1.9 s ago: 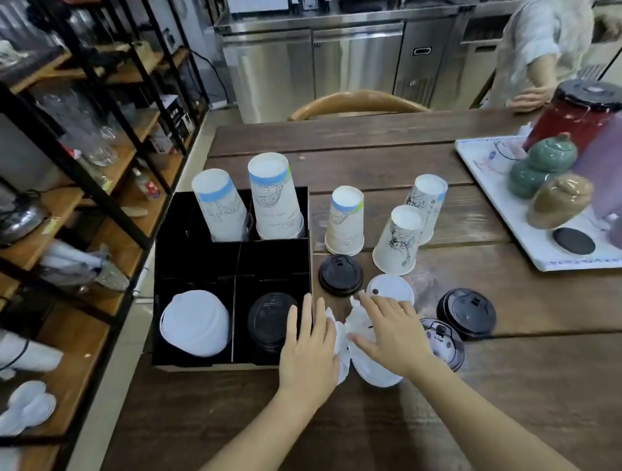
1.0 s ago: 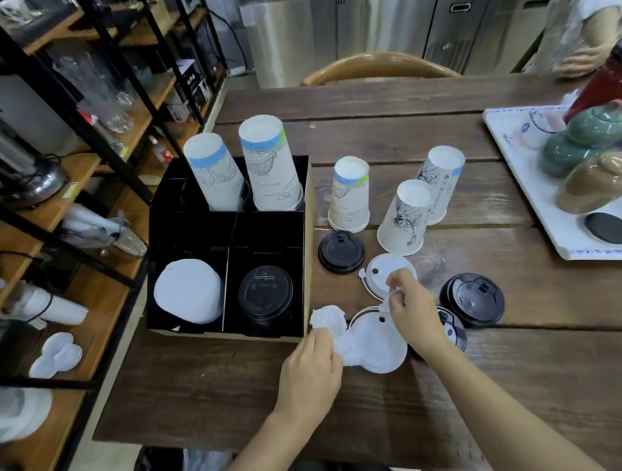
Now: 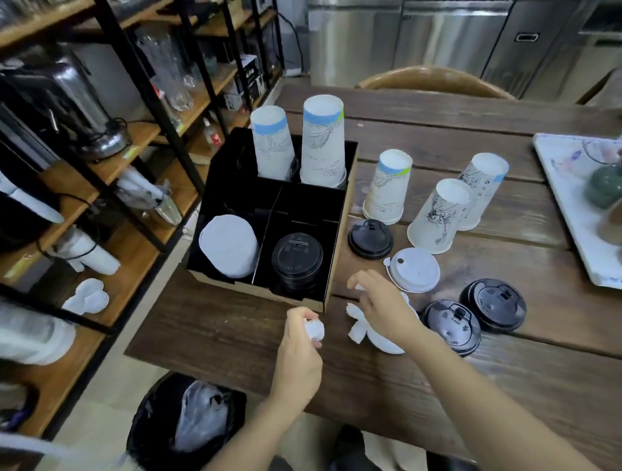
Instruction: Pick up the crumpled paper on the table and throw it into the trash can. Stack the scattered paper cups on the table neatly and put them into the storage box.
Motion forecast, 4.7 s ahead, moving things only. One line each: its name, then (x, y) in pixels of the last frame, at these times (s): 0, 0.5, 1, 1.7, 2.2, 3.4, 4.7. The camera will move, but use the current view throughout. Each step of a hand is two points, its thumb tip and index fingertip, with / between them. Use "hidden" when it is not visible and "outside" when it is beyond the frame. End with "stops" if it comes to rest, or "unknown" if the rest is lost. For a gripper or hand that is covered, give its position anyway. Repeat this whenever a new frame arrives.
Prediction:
crumpled white paper: (314, 329) (192, 386) (137, 405) (75, 469) (177, 431) outside hidden
crumpled white paper: (358, 323) (350, 332) (242, 353) (127, 418) (201, 409) hidden hidden
left hand: (304, 342)/(321, 320) (201, 380)/(204, 373) (144, 409)/(153, 398) (85, 462)/(71, 468) (171, 436)/(173, 429) outside (440, 210)/(425, 172)
right hand: (366, 293)/(351, 284) (360, 325)/(370, 325) (257, 352)/(236, 353) (127, 419)/(133, 401) (197, 410)/(203, 400) outside (453, 208)/(492, 161)

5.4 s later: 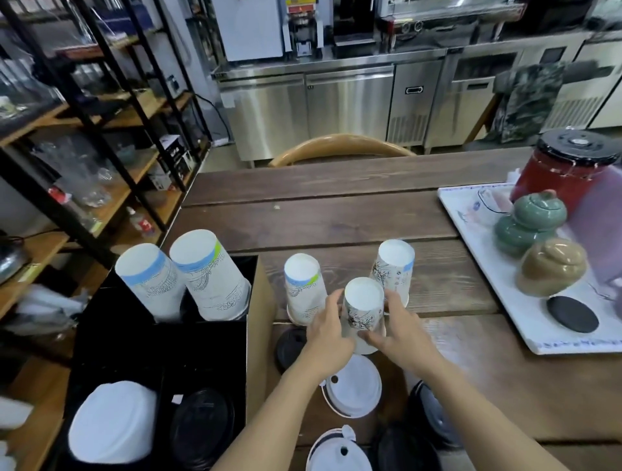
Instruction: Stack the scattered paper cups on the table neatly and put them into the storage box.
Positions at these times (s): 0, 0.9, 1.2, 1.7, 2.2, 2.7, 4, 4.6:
paper cup with black drawing: (363, 312) (401, 238) (390, 273) (394, 272) (375, 232) (327, 246) (348, 222) (187, 169)
paper cup with blue and green band: (304, 288) (304, 288) (304, 288) (304, 288) (304, 288) (323, 306) hidden hidden
left hand: (354, 337)/(346, 288) (369, 268)/(384, 213) (361, 278)/(375, 260) (377, 255)/(384, 259) (274, 244)/(286, 246) (275, 259)/(307, 264) (312, 232)/(323, 231) (131, 180)/(169, 204)
right hand: (357, 331)/(370, 290) (388, 258)/(417, 222) (385, 294)/(402, 258) (377, 291)/(403, 262) (354, 256)/(383, 216) (317, 275)/(335, 236) (315, 277)/(336, 225) (162, 255)/(201, 174)

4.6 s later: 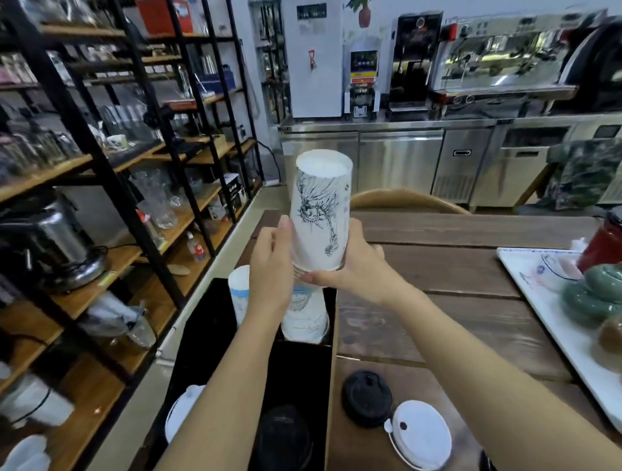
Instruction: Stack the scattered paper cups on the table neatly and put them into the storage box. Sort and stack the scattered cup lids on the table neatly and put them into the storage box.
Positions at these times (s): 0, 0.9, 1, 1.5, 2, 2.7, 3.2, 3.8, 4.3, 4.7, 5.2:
paper cup with black drawing: (321, 211) (300, 281) stops
white cup lid: outside outside outside outside outside outside (382, 458) (406, 457) (414, 457) stops
left hand: (286, 215)/(300, 236) (277, 262)/(284, 282) (283, 266)/(286, 282) outside/(409, 418) outside/(390, 459) outside/(395, 467) (375, 458)/(367, 450) (391, 446)/(384, 439) (404, 437)/(398, 434) (405, 421)/(398, 417) (421, 459)/(391, 423)
right hand: (298, 275)/(325, 215) (296, 306)/(313, 273) (299, 310)/(318, 272) (412, 410)/(432, 381) outside (414, 468)/(422, 442) (421, 455)/(398, 393) (422, 420)/(426, 408) (429, 456)/(447, 464) (433, 464)/outside outside/(428, 434)

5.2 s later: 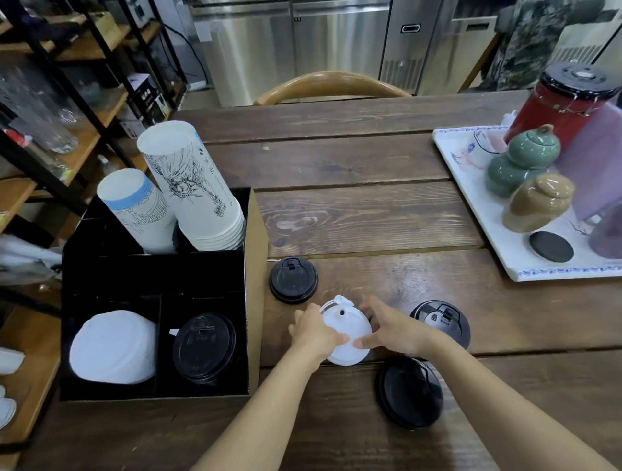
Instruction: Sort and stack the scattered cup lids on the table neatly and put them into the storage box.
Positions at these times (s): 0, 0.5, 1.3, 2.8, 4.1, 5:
white cup lid: (344, 332) (330, 307) (71, 337) (91, 339) (104, 339) (104, 339)
black cup lid: (410, 392) (410, 392) (410, 392) (410, 392) (409, 391) (449, 325)
left hand: (347, 334)/(323, 310) (322, 301)/(311, 289) (58, 325)/(38, 326) (70, 335)/(62, 346) (393, 387)/(368, 356) (434, 312)/(421, 298)
right hand: (354, 343)/(355, 313) (342, 305)/(343, 281) (103, 313)/(111, 307) (113, 309)/(119, 318) (409, 386)/(443, 387) (461, 316)/(472, 332)

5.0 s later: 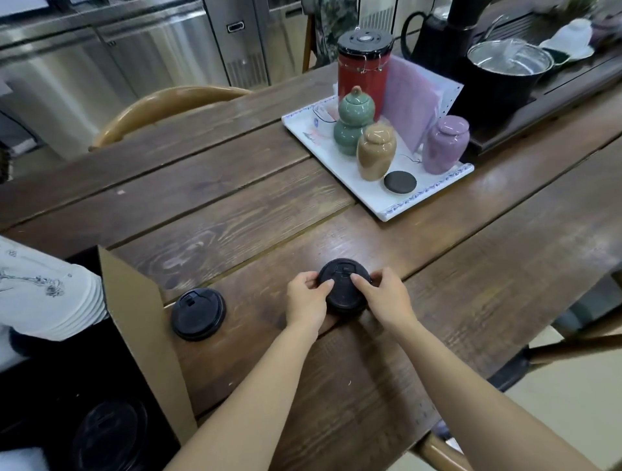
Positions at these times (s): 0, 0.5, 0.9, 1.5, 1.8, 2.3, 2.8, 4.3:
black cup lid: (344, 285) (343, 274) (341, 274) (223, 282) (189, 298) (214, 300) (187, 288) (78, 453)
left hand: (331, 279)/(319, 272) (330, 263)/(323, 264) (334, 262)/(325, 266) (211, 272)/(199, 282) (181, 296)/(169, 305) (212, 298)/(203, 305) (178, 283)/(171, 284) (19, 424)/(22, 405)
right hand: (352, 272)/(366, 280) (350, 263)/(345, 266) (346, 261)/(347, 263) (227, 266)/(235, 262) (193, 282)/(202, 281) (201, 293)/(209, 290) (180, 269)/(186, 264) (75, 377)/(90, 347)

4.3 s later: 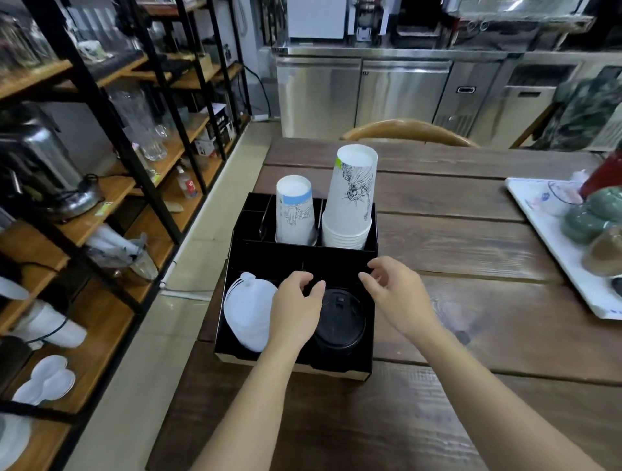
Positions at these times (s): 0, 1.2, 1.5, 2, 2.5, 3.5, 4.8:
left hand: (319, 278)/(312, 270) (279, 172)/(269, 170) (280, 182)/(294, 185) (298, 223)/(283, 202) (330, 297)/(321, 284) (328, 295)/(331, 290) (244, 298)/(233, 281)
right hand: (360, 273)/(366, 261) (300, 240)/(297, 205) (293, 237)/(293, 203) (316, 231)/(311, 221) (342, 302)/(346, 296) (348, 300)/(350, 304) (270, 290)/(282, 286)

